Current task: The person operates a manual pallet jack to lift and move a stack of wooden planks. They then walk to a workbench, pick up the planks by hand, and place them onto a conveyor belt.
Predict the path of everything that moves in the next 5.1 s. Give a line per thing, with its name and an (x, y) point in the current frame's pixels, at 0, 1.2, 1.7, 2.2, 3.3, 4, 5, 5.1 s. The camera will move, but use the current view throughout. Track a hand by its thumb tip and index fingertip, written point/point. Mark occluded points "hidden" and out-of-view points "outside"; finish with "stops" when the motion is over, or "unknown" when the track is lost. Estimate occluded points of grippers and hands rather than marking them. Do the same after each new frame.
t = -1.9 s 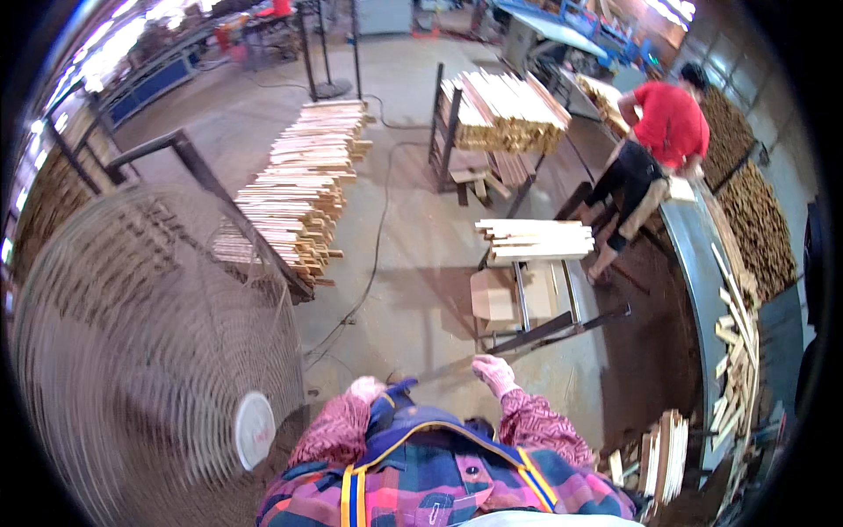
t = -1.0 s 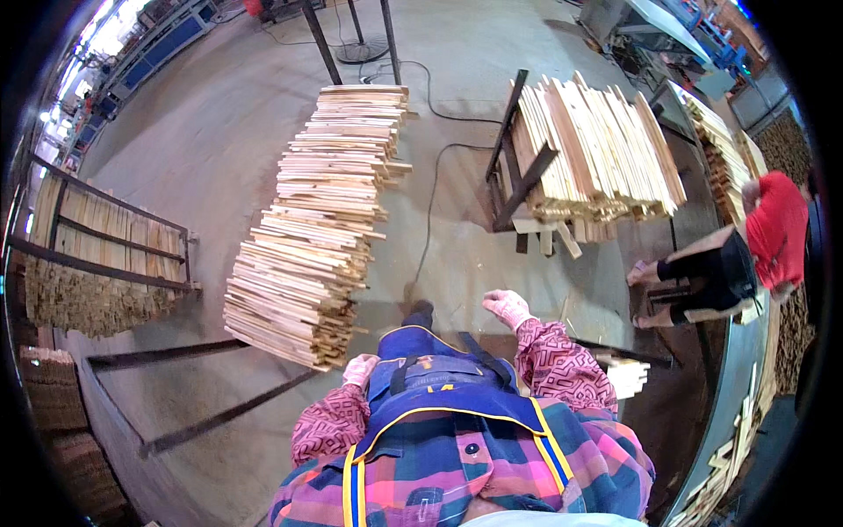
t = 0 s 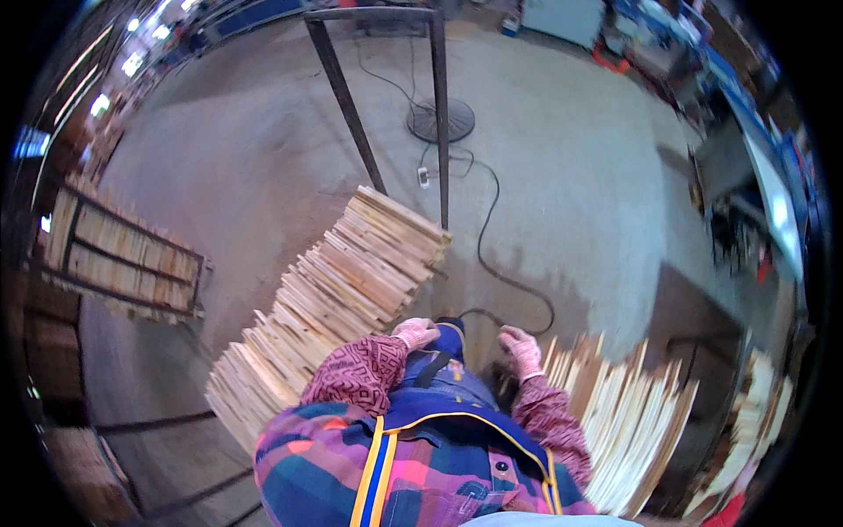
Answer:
bundle of pale wooden strips: hidden hidden (762, 396) (762, 396) (753, 439) (750, 442) hidden hidden
left hand: (439, 336)/(435, 333) (641, 197)/(636, 199) (679, 209)/(675, 208) (735, 323)/(733, 326) (748, 419)/(755, 408) (757, 419)/(754, 408) (765, 417)/(763, 414) (760, 423)/(761, 418)
right hand: (503, 336)/(505, 330) (685, 253)/(683, 254) (667, 295)/(662, 297) (698, 346)/(692, 353) (723, 481)/(718, 487) (712, 477)/(699, 485) unknown

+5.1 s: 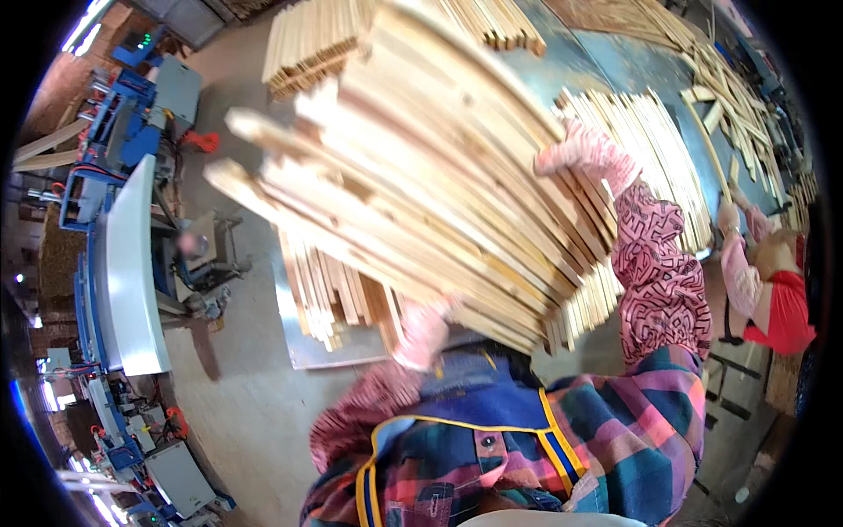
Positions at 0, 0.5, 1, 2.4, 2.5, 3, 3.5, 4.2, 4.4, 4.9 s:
bundle of pale wooden strips: (428, 198) (461, 232) (500, 249) (536, 492) (532, 523) outside (536, 504) (537, 505) (535, 507) (535, 515)
left hand: (455, 293)/(436, 268) (474, 323)/(471, 328) (462, 159)/(448, 146) (492, 399)/(489, 401) (497, 446)/(504, 443) (499, 520)/(514, 496) (525, 465)/(531, 439) (523, 469)/(536, 444) stops
right hand: (536, 168)/(530, 123) (465, 163)/(482, 151) (464, 326)/(477, 320) (518, 513)/(549, 498) outside/(540, 524) outside (531, 505)/(547, 512) (525, 506)/(547, 515) (526, 508)/(549, 515) outside

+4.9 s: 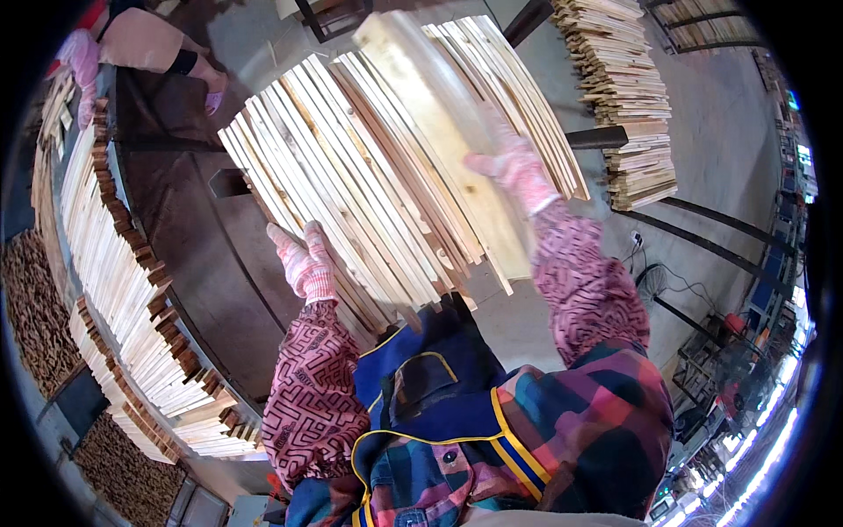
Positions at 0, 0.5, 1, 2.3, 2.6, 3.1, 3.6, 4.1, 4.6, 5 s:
bundle of pale wooden strips: (369, 187) (377, 173) (368, 180) (400, 155) (395, 154) (397, 170) (395, 143) (240, 197) stops
left hand: (313, 225)/(269, 227) (310, 231)/(265, 232) (315, 226)/(269, 230) (312, 231)/(269, 231) (312, 232)/(268, 232) (306, 237)/(264, 234) (307, 238)/(266, 236) (323, 224)/(275, 228) (319, 375)/(293, 358) (301, 440)/(293, 440)
right hand: (467, 161)/(491, 102) (501, 118)/(528, 89) (360, 214)/(387, 137) (558, 109)/(585, 61) (548, 122)/(575, 71) (547, 52)/(594, 22) (533, 52)/(564, 49) (479, 94)/(499, 70) (323, 258)/(310, 223) (243, 381)/(228, 352)

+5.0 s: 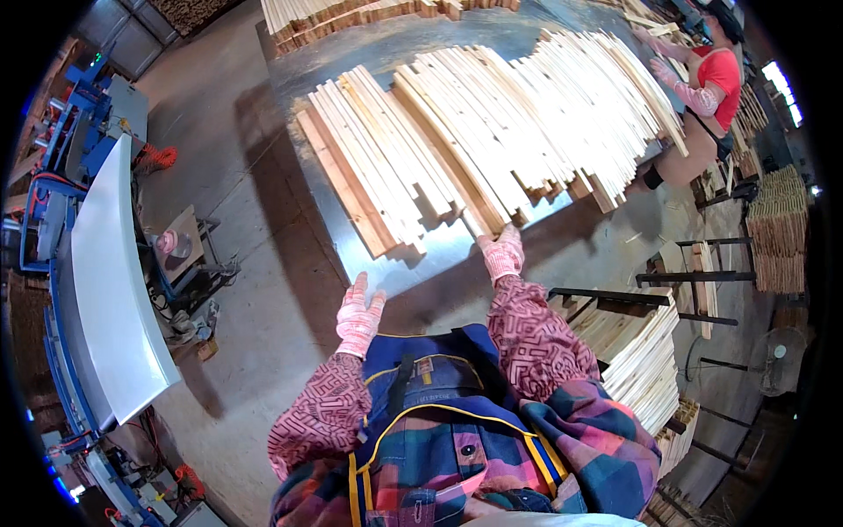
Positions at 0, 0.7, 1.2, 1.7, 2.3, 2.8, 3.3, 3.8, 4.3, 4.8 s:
wide bundle of pale wooden strips: (375, 161) (366, 153) (374, 162) (427, 142) (486, 134) (500, 138) (492, 126) (475, 136) (470, 180) (414, 304)
left hand: (380, 296)/(362, 276) (343, 209)/(319, 209) (331, 195)/(323, 201) (398, 204)/(389, 196) (471, 162)/(428, 152) (430, 162)/(410, 161) (388, 146)/(376, 152) (368, 142)/(353, 146) (369, 180)/(390, 186) (338, 318)/(353, 319)
right hand: (479, 238)/(508, 227) (441, 212)/(445, 213) (406, 176)/(431, 162) (473, 178)/(461, 151) (594, 146)/(602, 145) (613, 181)/(609, 197) (574, 218)/(575, 227) (561, 127)/(560, 127) (569, 171)/(547, 177) (553, 267)/(527, 264)

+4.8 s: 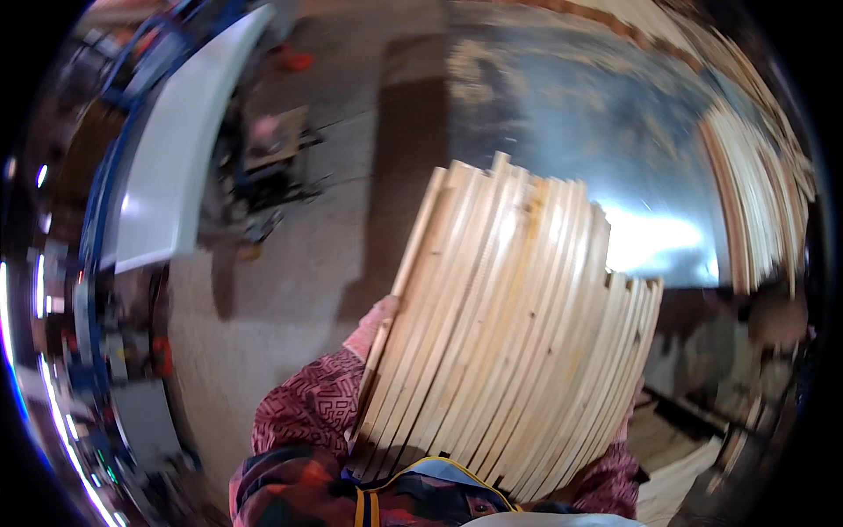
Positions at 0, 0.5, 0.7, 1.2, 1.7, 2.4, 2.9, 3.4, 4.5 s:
wide bundle of pale wooden strips: (501, 329) (487, 294) (486, 267) (493, 293) (487, 293) (522, 384) (417, 386) (485, 443) (507, 320)
left hand: (393, 301)/(410, 310) (352, 337)/(355, 332) (341, 350)/(357, 334) (344, 373)/(309, 326) (356, 422)/(341, 386) outside (235, 507)/(210, 451) outside (656, 409)/(639, 379)
right hand: (660, 355)/(631, 338) (661, 337)/(625, 319) (659, 310)/(618, 296) (674, 271)/(629, 260) (691, 281)/(652, 268) (714, 340)/(717, 313) outside/(544, 456) outside (709, 298)/(718, 241)

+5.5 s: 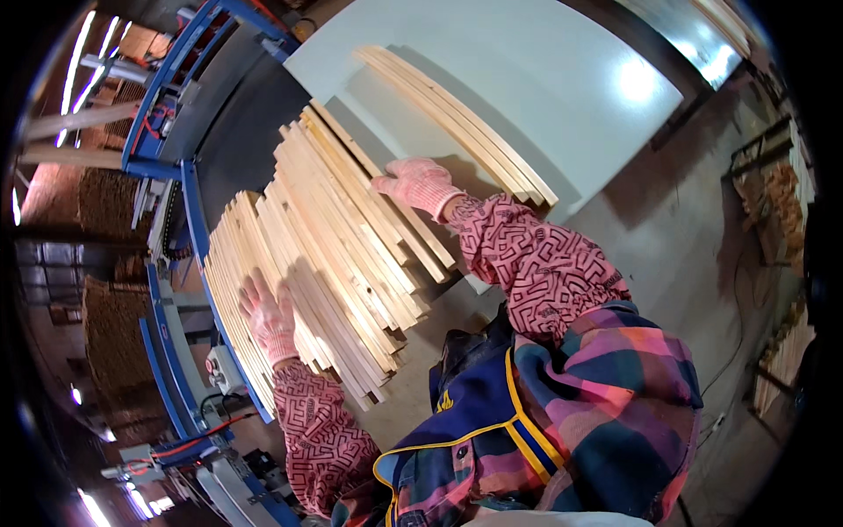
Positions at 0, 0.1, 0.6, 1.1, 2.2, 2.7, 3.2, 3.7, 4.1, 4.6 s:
small bunch of wooden strips: (461, 123) (461, 123) (461, 123) (439, 98) (439, 183) (457, 209) (457, 209) (457, 209) hidden hidden
narrow wooden strip: (385, 184) (384, 184) (420, 156) (432, 141) hidden hidden hidden hidden hidden hidden
left hand: (285, 286)/(256, 271) (281, 277)/(251, 266) (254, 322)/(235, 331) (229, 363)/(225, 367) (532, 271)/(466, 232) (529, 346)/(516, 331) (744, 212)/(736, 192) (750, 184)/(738, 172) (774, 125)/(767, 117) (759, 81)/(748, 76)
right hand: (380, 182)/(396, 176) (377, 185)/(396, 185) (427, 160)/(450, 148) (457, 169)/(475, 147) (447, 221)/(448, 150) (644, 289)/(645, 257) (738, 265)/(733, 255) (761, 237)/(758, 241) (774, 167)/(771, 174) (770, 98)/(768, 101)

